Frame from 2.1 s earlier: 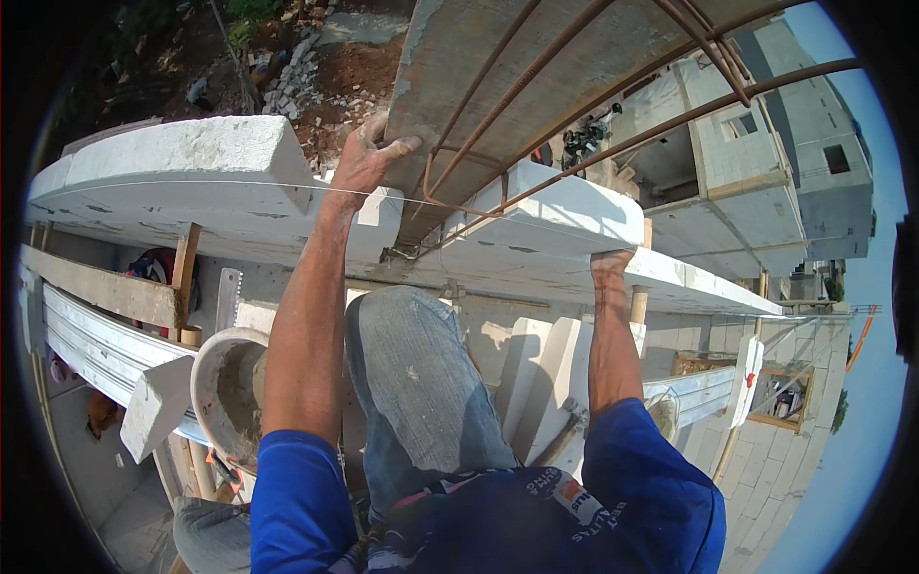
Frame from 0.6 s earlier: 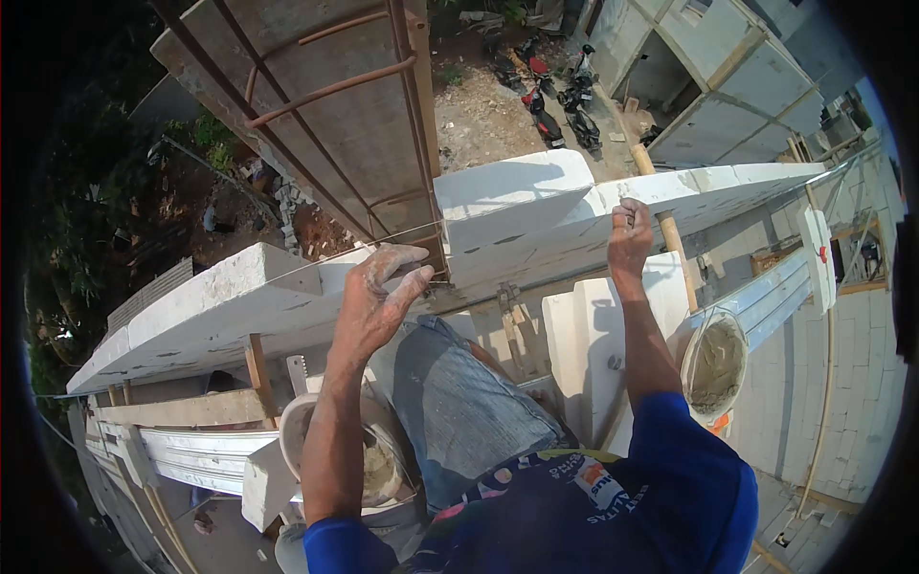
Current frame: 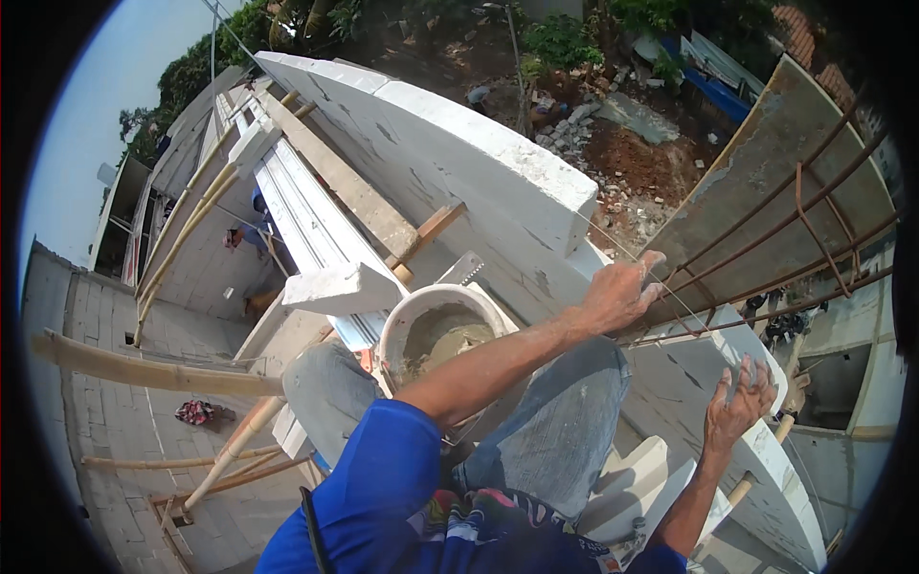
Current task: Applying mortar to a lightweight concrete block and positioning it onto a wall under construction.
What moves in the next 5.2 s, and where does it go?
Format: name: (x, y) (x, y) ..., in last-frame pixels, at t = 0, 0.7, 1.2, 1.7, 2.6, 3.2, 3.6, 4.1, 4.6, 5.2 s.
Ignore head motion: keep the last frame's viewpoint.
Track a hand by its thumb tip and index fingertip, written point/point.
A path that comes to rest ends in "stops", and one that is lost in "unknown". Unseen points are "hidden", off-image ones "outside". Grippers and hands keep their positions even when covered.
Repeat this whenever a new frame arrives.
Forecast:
left hand: (656, 284)/(655, 252) (653, 269)/(656, 253) (603, 235)/(607, 216) (614, 238)/(615, 217) (620, 210)/(619, 184) (626, 280)/(629, 267) (620, 280)/(622, 269) (631, 282)/(633, 272) (637, 287)/(633, 289) (630, 307)/(618, 308)
right hand: (732, 372)/(747, 352) (734, 370)/(740, 361) (749, 405)/(758, 399) (764, 425)/(779, 421) (744, 438)/(761, 433) (682, 426)/(699, 420) (677, 428)/(695, 422) (708, 440)/(726, 434) (791, 374)/(808, 361) (773, 320)/(780, 314)

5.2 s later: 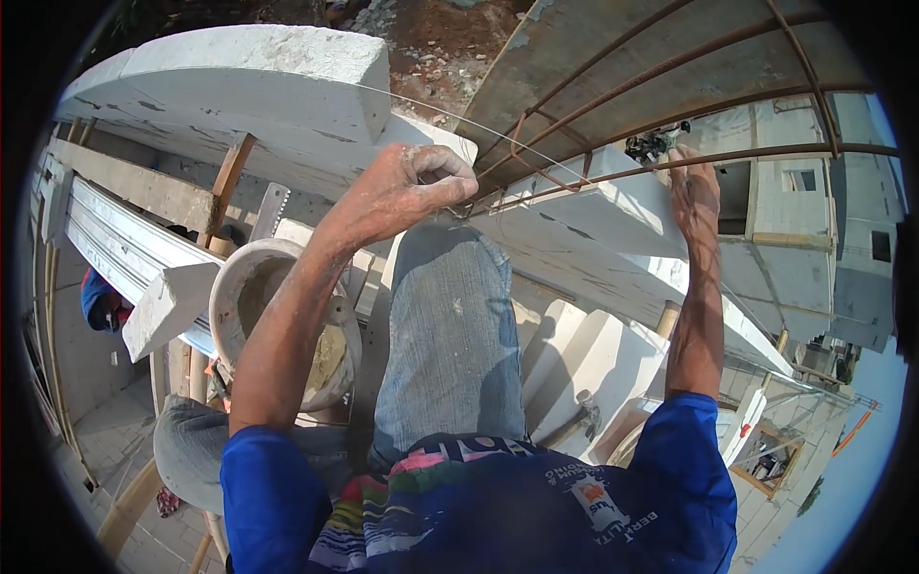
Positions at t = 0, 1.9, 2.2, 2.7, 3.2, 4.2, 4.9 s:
white lightweight concrete block: (620, 198) (638, 211) (638, 211) (634, 212) (628, 204) (612, 205) (625, 208)
left hand: (474, 182)/(459, 186) (638, 237)/(655, 201) (653, 243)/(672, 209) (616, 201)/(642, 179) (584, 190)/(618, 175) (601, 269)/(640, 247) (553, 290)/(585, 261)
right hand: (667, 155)/(672, 147) (714, 283)/(711, 277) (694, 263)/(688, 255) (685, 228)/(670, 211) (688, 230)/(672, 208) (692, 248)/(672, 229) (697, 237)/(683, 213)

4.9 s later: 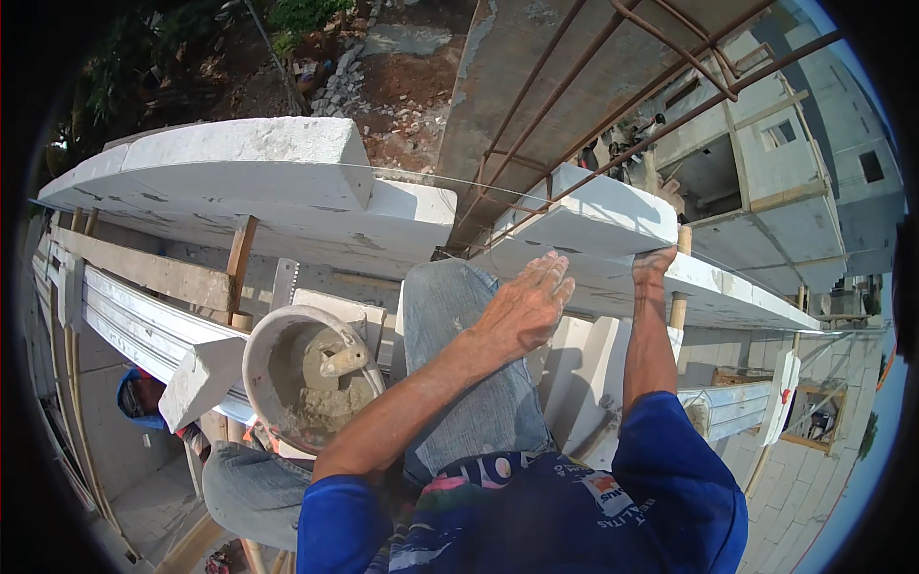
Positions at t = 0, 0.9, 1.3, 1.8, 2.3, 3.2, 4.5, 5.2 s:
wooden-handled trowel: (336, 363) (336, 363) (336, 363) (336, 363) (336, 363) (286, 360) (332, 380) (325, 367)
left hand: (547, 306)/(569, 272) (532, 263)/(544, 222) (128, 79)/(136, 38) unknown
right hand: (679, 222)/(661, 204) (672, 242)/(656, 236) (593, 280)/(591, 275) (566, 295)/(575, 274) (476, 309)/(469, 283) (333, 345)/(293, 338) (375, 389)/(344, 373) (380, 388)/(378, 380)

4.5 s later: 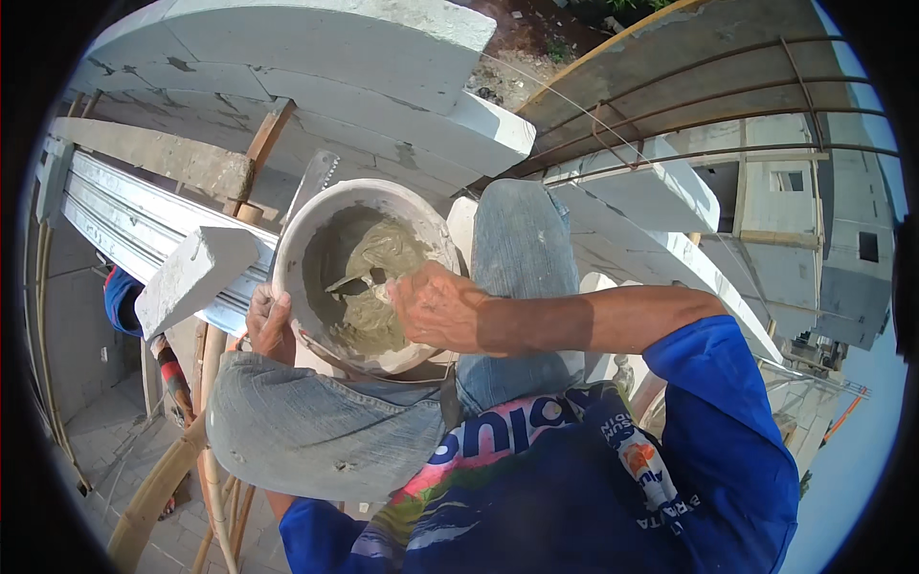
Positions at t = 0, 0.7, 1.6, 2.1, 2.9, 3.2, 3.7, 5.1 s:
pale pink mortar bucket: (366, 276) (372, 279) (394, 276) (379, 275) (402, 265) (409, 266) (402, 260) hidden
wooden-handled trowel: (376, 286) (393, 267) (430, 270) (426, 274) (450, 254) (472, 244) (503, 236) hidden
left hand: (281, 292)/(282, 289) (277, 284)/(277, 285) (286, 273)/(294, 267) (292, 282)/(298, 273) (298, 250)/(308, 244) (297, 244)/(307, 234) (291, 239)/(303, 216) unknown
right hand: (434, 301)/(402, 277) (454, 298)/(456, 288) (441, 314)/(443, 305) (438, 310)/(440, 299) (444, 286)/(453, 279) (442, 281)/(448, 272) (447, 275)/(450, 265) (682, 468)/(718, 402)

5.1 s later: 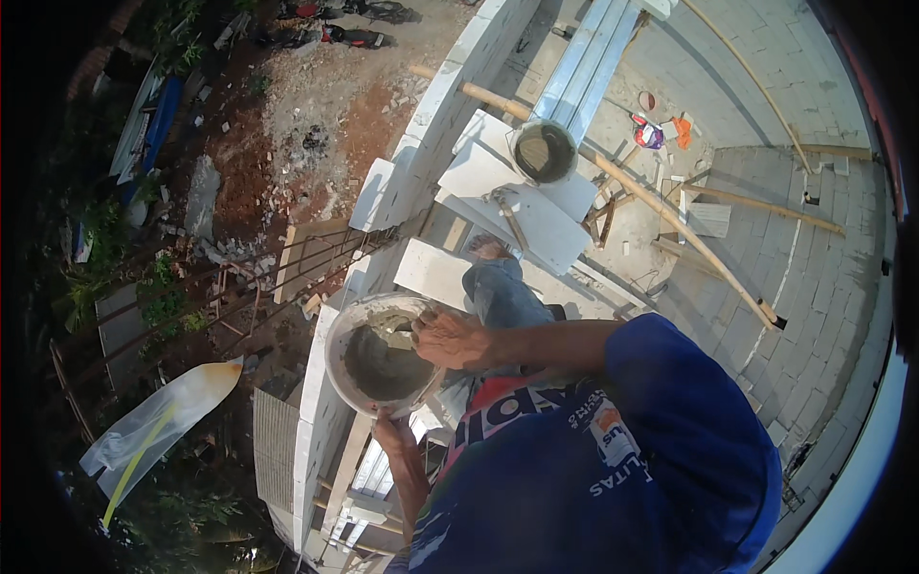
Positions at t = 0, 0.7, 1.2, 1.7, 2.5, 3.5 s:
pale pink mortar bucket: (385, 354) (362, 359) (362, 360) (365, 351) (372, 329) (422, 198)
wooden-handled trowel: (408, 333) (399, 309) stops
left hand: (389, 402)/(386, 390) (373, 407)/(364, 395) (368, 409)/(361, 392) (374, 403)/(364, 384) (375, 387)/(366, 367) (449, 239)/(429, 241)
right hand: (435, 337)/(424, 320) (583, 237)/(592, 235) (596, 299)/(603, 293) (590, 273)/(596, 268) (641, 301)/(647, 294) (648, 26)/(649, 26)

